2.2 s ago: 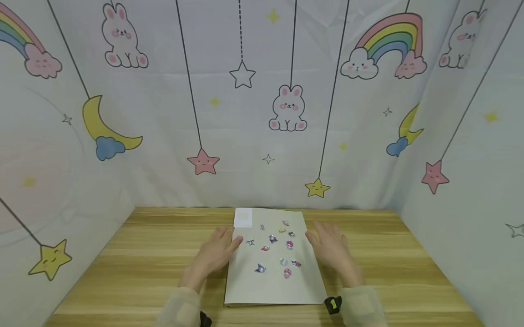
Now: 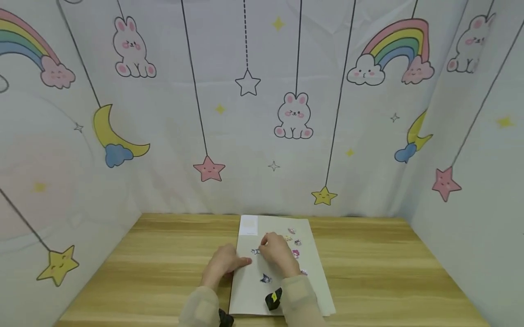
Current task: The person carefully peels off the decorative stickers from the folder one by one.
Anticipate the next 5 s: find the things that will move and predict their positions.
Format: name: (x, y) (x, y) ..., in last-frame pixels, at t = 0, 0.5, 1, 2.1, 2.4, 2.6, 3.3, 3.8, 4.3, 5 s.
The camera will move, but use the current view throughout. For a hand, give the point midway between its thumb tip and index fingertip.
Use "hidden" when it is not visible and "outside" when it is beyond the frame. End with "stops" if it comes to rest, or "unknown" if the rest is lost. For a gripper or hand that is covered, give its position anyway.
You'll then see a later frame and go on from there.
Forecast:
small purple and white character sticker: (255, 252) (255, 251) (255, 251) (288, 241) (310, 239) (320, 240) (332, 253) stops
right hand: (257, 245) (256, 248) (256, 247) (287, 236) (309, 236) (319, 235) (328, 246) (328, 249) (335, 249) (308, 247)

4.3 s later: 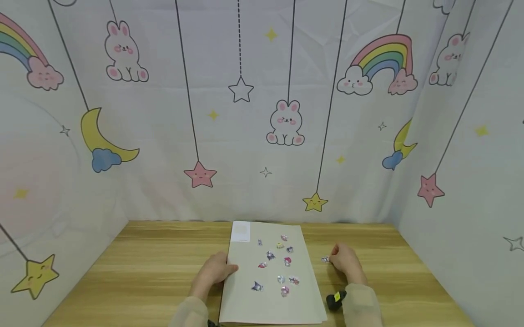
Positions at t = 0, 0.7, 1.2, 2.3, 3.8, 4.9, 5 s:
dark purple pointy-eared character sticker: (257, 286) (257, 286) (257, 286) (255, 286) (277, 273) (330, 266) (331, 268)
right hand: (326, 255) (300, 253) (269, 265) (248, 286) (271, 261) (327, 260) (326, 262)

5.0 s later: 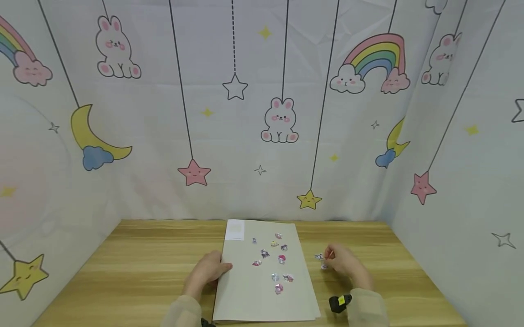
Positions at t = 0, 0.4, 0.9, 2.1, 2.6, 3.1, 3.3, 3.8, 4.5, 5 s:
right hand: (319, 260) (315, 264) (315, 263) (306, 255) (288, 264) (281, 272) (281, 273) (280, 272) (280, 270) (288, 261)

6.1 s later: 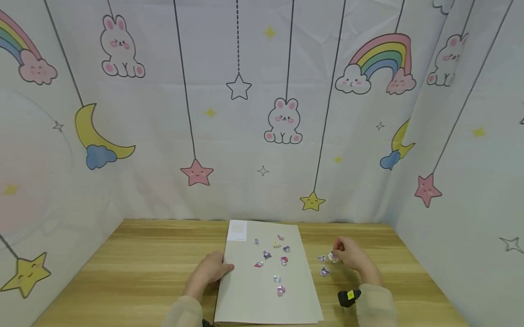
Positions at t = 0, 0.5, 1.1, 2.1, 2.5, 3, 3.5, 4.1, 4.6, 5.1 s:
pale blue character sticker: (278, 279) (278, 279) (278, 279) (278, 279) (278, 279) (278, 279) (277, 279) (277, 279) (279, 277) (297, 263)
right hand: (328, 250) (331, 260) (332, 261) (316, 252) (291, 259) (275, 269) (273, 273) (273, 272) (275, 269) (293, 257)

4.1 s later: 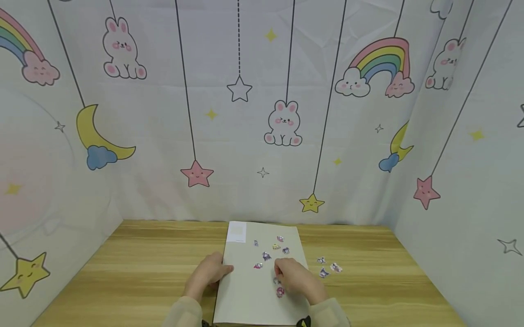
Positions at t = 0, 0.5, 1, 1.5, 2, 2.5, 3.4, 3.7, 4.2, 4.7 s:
pale blue character sticker: (277, 280) (278, 278) (297, 264) (324, 265) (334, 277) (336, 279) stops
right hand: (272, 273) (274, 270) (293, 259) (320, 258) (332, 271) (332, 276) (328, 266) (313, 264) (285, 276) (280, 281)

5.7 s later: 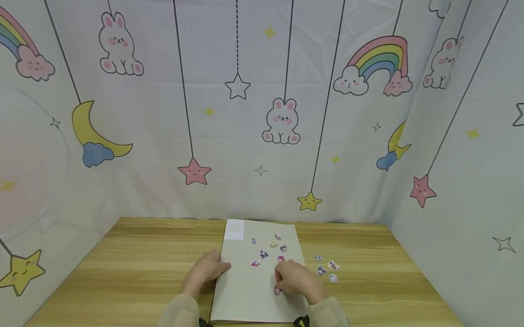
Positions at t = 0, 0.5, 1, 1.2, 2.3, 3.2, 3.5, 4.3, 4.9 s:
pink hooded character sticker: (278, 290) (277, 289) (278, 286) (282, 282) (344, 273) (347, 278) stops
right hand: (275, 282) (275, 280) (276, 277) (279, 274) (342, 269) (344, 276) (345, 272) (311, 254) (289, 246)

